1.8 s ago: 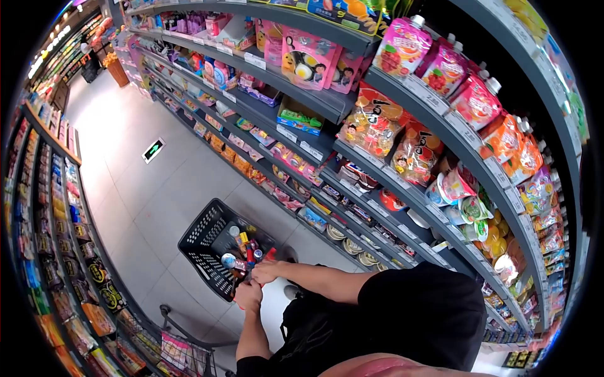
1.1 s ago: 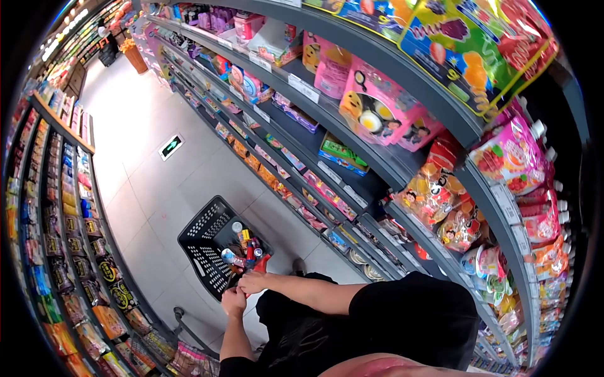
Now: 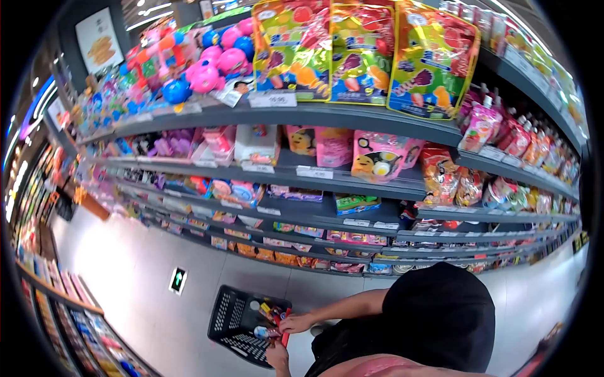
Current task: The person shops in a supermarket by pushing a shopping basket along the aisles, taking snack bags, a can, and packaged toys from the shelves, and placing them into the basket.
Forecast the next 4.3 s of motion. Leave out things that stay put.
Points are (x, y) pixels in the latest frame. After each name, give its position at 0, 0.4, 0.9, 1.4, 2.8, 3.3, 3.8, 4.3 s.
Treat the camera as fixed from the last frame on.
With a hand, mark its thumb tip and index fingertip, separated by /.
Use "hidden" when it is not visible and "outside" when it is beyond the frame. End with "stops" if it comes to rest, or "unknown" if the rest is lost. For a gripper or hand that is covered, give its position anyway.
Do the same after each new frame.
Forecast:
black shopping basket with red handle: (249, 323) (267, 316) (267, 316) (267, 316) (267, 316) (231, 322) stops
large colorful fruit jelly bag: (430, 61) (430, 61) (420, 62) (407, 45) (240, 322) (254, 308) (245, 315) (246, 311)
left hand: (276, 338)/(277, 349) (275, 233)/(276, 237) (436, 69)/(412, 48) (402, 26)/(390, 20) (251, 335)/(231, 330) (275, 334)/(282, 348) (277, 335)/(280, 348) (276, 336)/(277, 348)
right hand: (285, 333)/(282, 333) (371, 243)/(363, 238) (484, 86)/(484, 73) (477, 92)/(485, 55) (257, 318)/(259, 317) (267, 312)/(271, 311) (265, 323)/(264, 320) (259, 314)/(263, 314)

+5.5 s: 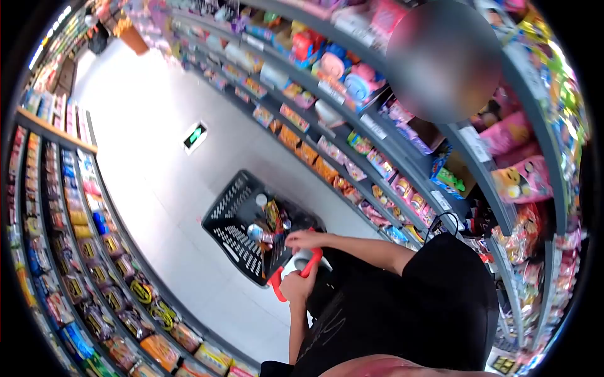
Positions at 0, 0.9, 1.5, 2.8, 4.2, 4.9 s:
black shopping basket with red handle: (257, 226) (230, 221) (205, 176) (157, 121) (153, 80) (147, 67)
left hand: (315, 266)/(302, 278) (279, 250)/(271, 241) (234, 224)/(231, 219) (172, 150)/(170, 152) (157, 102)/(156, 104) (147, 86)/(147, 88)
right hand: (286, 244)/(288, 248) (256, 236)/(270, 233) (215, 211)/(235, 214) (176, 144)/(178, 143) (156, 98)/(162, 102) (146, 81)/(151, 85)

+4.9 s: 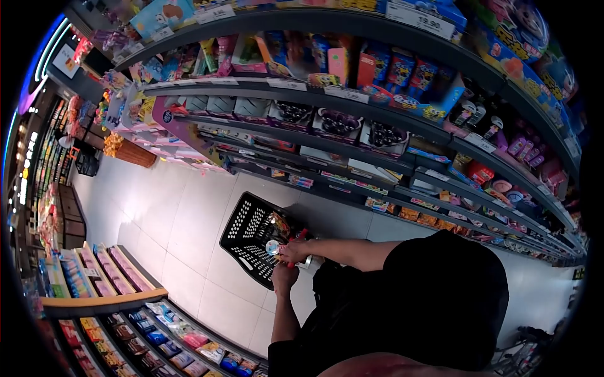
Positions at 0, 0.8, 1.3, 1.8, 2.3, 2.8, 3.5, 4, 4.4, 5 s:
black shopping basket with red handle: (261, 238) (250, 232) (251, 231) (232, 225) stops
yellow and pink SpongeBob candy toy: hidden hidden hidden hidden hidden hidden hidden (286, 55) (261, 67) (290, 79)
left hand: (293, 269)/(289, 268) (278, 256)/(274, 258) (283, 253)/(274, 249) (286, 163)/(287, 159) (288, 46)/(291, 30) (298, 53)/(301, 28) (311, 42)/(312, 33) (286, 54)/(283, 45) (251, 61)/(254, 54) (266, 60)/(265, 47)
right hand: (282, 261)/(287, 258) (285, 245)/(275, 238) (312, 239)/(311, 240) (308, 175)/(302, 171) (292, 102)/(286, 97) (304, 62)/(302, 49) (322, 50)/(315, 40) (318, 57)/(313, 38) (287, 86)/(284, 55) (316, 140)/(314, 113)

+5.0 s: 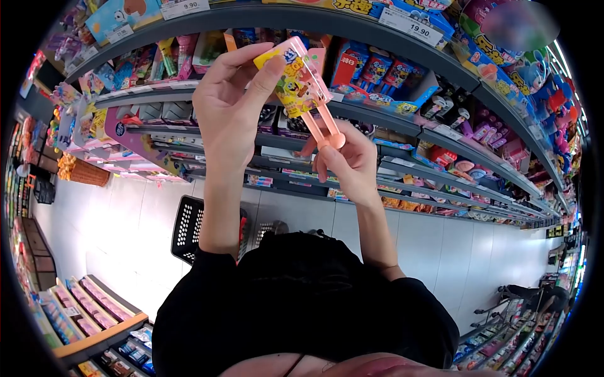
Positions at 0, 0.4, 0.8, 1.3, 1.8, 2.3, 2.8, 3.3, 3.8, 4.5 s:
black shopping basket with red handle: (200, 231) (200, 231) (200, 231) (200, 231) (200, 231) (200, 231) (202, 241) (206, 243) (199, 238) (199, 234)
yellow and pink SpongeBob candy toy: (298, 87) (320, 93) (286, 117) (178, 166) (109, 222) (131, 237) (219, 231) (231, 231) stops
left hand: (274, 63)/(268, 47) (289, 79)/(285, 56) (262, 113)/(249, 85) (160, 171)/(150, 157) (110, 221)/(99, 208) (132, 237)/(124, 238) (220, 260)/(221, 266) (228, 262)/(228, 263) (222, 261)/(223, 264) (213, 250)/(221, 257)
right hand: (319, 150)/(311, 121) (340, 156)/(320, 132) (302, 172)/(279, 157) (223, 181)/(206, 182) (138, 224)/(141, 237) (149, 229)/(154, 235) (224, 232)/(229, 233) (235, 233)/(241, 233) (234, 227)/(238, 226) (216, 247)/(225, 241)

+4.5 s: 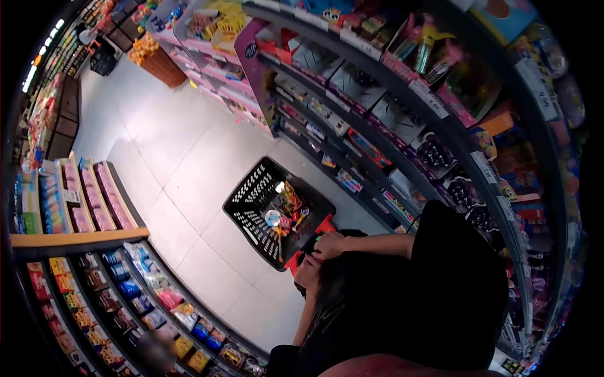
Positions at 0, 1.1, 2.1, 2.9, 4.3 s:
black shopping basket with red handle: (278, 212) (232, 177) (204, 164) (193, 155) (198, 158)
left hand: (308, 255)/(309, 263) (260, 202)/(251, 201) (214, 171)/(209, 174) (192, 159)/(188, 160) unknown
right hand: (314, 254)/(324, 251) (250, 194)/(259, 191) (202, 159)/(211, 157) (182, 143)/(185, 140) outside

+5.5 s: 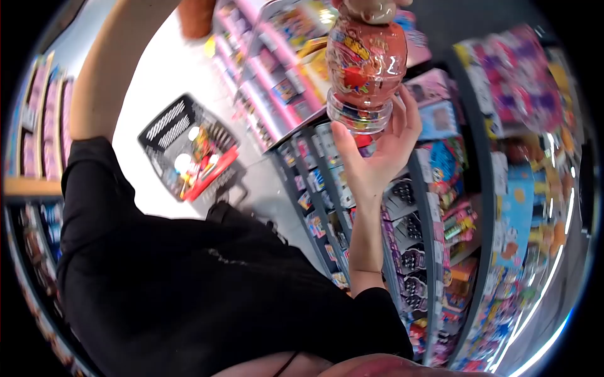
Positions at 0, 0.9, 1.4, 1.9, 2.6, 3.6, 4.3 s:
black shopping basket with red handle: (189, 149) (189, 149) (189, 149) (189, 149) (188, 119) (161, 90) (138, 67)
red-brown bear-shaped bottle: (365, 64) (170, 142) (175, 142) (172, 150) stops
left hand: (415, 20)/outside (168, 142)/(162, 138) (173, 149)/(173, 141) (179, 158)/(173, 151) (229, 170)/(220, 165) (177, 127)/(174, 129) (153, 88)/(150, 88)
right hand: (330, 126)/(403, 91) (275, 208)/(275, 211) (283, 204)/(284, 207) (274, 193)/(273, 199) (254, 180)/(253, 194) (197, 89)/(196, 79) (152, 78)/(157, 81)

